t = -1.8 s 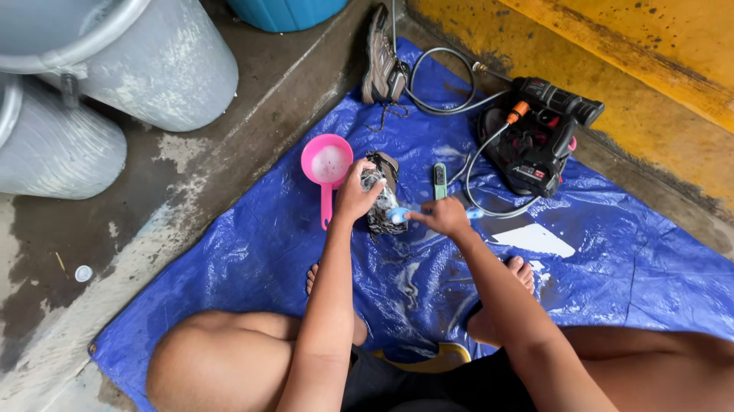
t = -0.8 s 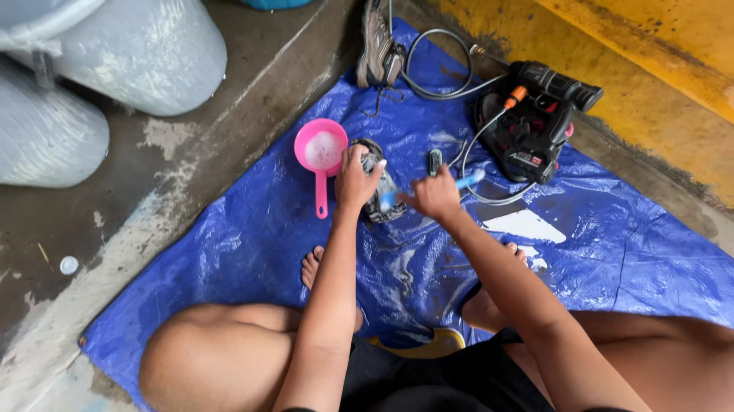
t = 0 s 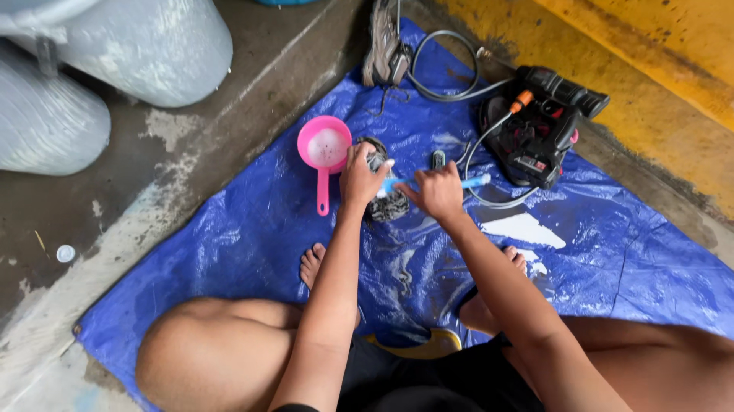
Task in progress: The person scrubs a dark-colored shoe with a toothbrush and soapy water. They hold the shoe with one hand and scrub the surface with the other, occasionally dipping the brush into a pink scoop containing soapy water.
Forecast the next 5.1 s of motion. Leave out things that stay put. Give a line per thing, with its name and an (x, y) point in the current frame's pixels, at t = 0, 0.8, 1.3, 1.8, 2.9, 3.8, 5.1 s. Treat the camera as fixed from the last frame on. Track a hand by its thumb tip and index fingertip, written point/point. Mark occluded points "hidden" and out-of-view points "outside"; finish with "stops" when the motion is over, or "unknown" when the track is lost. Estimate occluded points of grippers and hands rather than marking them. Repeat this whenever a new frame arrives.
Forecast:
blue scrubbing brush: (436, 183) (426, 203) (421, 195) (405, 206) (427, 202) (414, 175) (423, 208)
left hand: (390, 163)/(373, 153) (376, 189)/(370, 146) (380, 193)/(363, 162) (374, 208)/(357, 172) (384, 214)/(366, 179) (391, 219)/(367, 186) (390, 215)/(364, 190)
right hand: (398, 187)/(420, 185) (407, 194)/(416, 210) (416, 198)/(409, 178) (392, 201)/(385, 196) (413, 200)/(411, 206) (395, 180)/(399, 182) (402, 204)/(397, 203)

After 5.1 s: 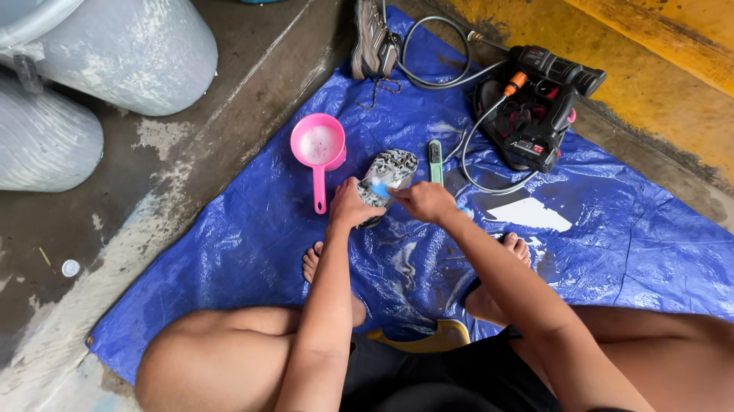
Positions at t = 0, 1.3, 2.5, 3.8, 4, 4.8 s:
blue scrubbing brush: (420, 203) (417, 197) (411, 192) (409, 196) (393, 191) (385, 190)
left hand: (386, 212)/(359, 188) (373, 203)/(352, 173) (375, 205)/(341, 159) (369, 205)/(330, 159) (370, 203)/(328, 159) (367, 204)/(322, 158)
right hand: (398, 200)/(393, 199) (395, 200)/(388, 198) (391, 198)/(382, 199) (391, 200)/(375, 197) (375, 197)/(359, 189) (368, 196)/(356, 186)

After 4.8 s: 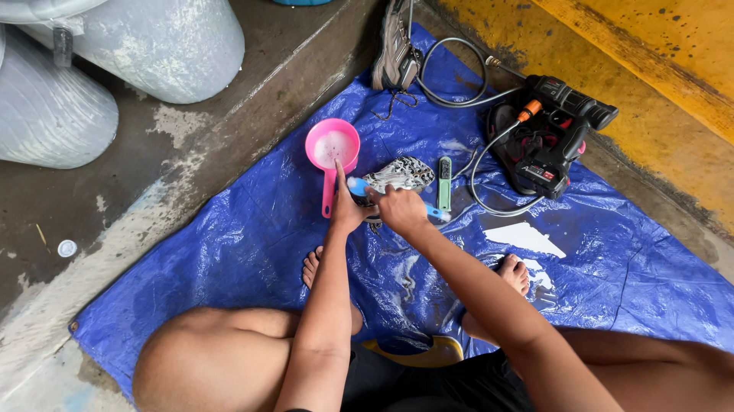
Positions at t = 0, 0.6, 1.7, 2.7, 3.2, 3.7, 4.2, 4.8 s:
blue scrubbing brush: (398, 200) (401, 194) (418, 205) (409, 200) (406, 198) (408, 200) (412, 209) (413, 203)
left hand: (380, 212)/(339, 162) (381, 212)/(345, 161) (387, 217)/(374, 181) stops
right hand: (381, 204)/(370, 193) (385, 191)/(377, 190) (402, 201)/(400, 205) (396, 197)/(385, 189) (390, 192)/(385, 193) (394, 197)/(390, 196) (394, 206)/(387, 205) (394, 198)/(382, 192)

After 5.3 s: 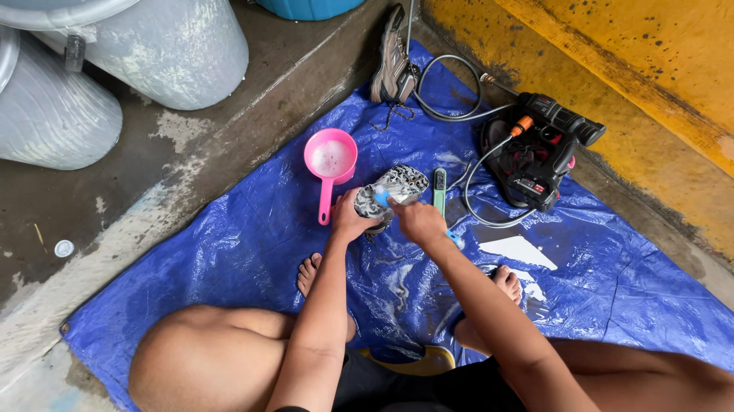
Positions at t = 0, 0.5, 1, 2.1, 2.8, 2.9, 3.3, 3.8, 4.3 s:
dark soapy shoe: (390, 192) (391, 192) (390, 192) (403, 210) (384, 197) (383, 199) (379, 205) stops
blue scrubbing brush: (419, 219) (422, 229) (402, 205) (435, 214) (433, 207) (440, 193) (433, 194) (440, 179) (428, 187)
left hand: (380, 222)/(364, 190) (380, 219)/(363, 189) (380, 221)/(363, 190) (396, 217)/(386, 196) (379, 198)/(362, 172) stops
right hand: (400, 214)/(389, 210) (398, 221)/(393, 221) (381, 198)/(380, 202) (425, 209)/(426, 203) (412, 203)/(412, 198) (417, 195)/(418, 190) (400, 208)/(412, 201) (404, 195)/(420, 187) (395, 205)/(410, 196)

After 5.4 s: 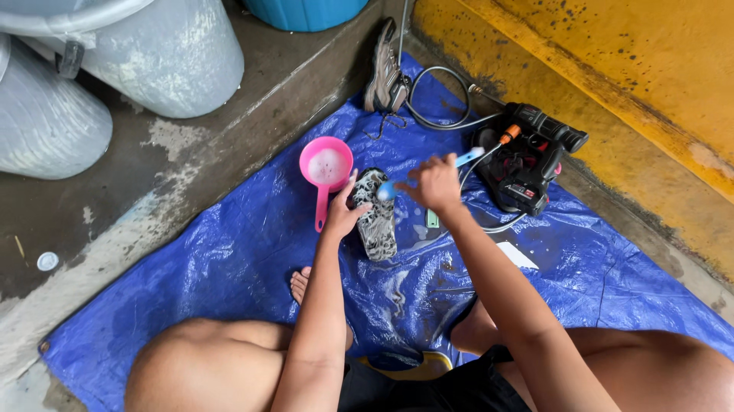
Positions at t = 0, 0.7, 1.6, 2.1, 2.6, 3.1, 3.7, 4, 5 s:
blue scrubbing brush: (430, 172) (423, 166) (407, 165) (414, 161) (416, 171) (401, 182) (420, 177) (419, 175) (404, 177)
left hand: (372, 204)/(357, 167) (374, 207)/(363, 172) (375, 210)/(362, 184) (377, 206)/(363, 185) (376, 204)/(361, 182) (378, 204)/(360, 180) (374, 205)/(361, 170) stops
right hand: (395, 188)/(411, 182) (387, 181)/(406, 179) (371, 178)/(394, 175) (376, 177)/(403, 173) (383, 185)/(405, 180) (371, 197)/(387, 186) (390, 187)/(409, 180) (385, 189)/(406, 183) (374, 193)/(393, 183)

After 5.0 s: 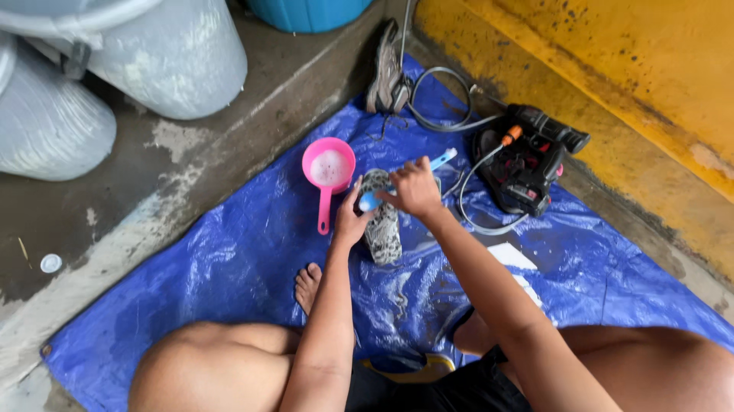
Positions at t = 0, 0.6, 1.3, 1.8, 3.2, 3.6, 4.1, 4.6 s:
blue scrubbing brush: (407, 179) (422, 175) (405, 190) (417, 188) (409, 212) (418, 207) (429, 190) (420, 200)
left hand: (378, 205)/(363, 173) (372, 206)/(360, 174) (362, 186)/(356, 174) (363, 188)/(357, 175) (372, 200)/(361, 175) stops
right hand: (377, 195)/(396, 184) (389, 181)/(407, 182) (375, 203)/(391, 196) (384, 196)/(404, 192) (379, 227)/(396, 218) (389, 217)/(408, 212) (399, 199)/(419, 194) (390, 215)/(409, 206)

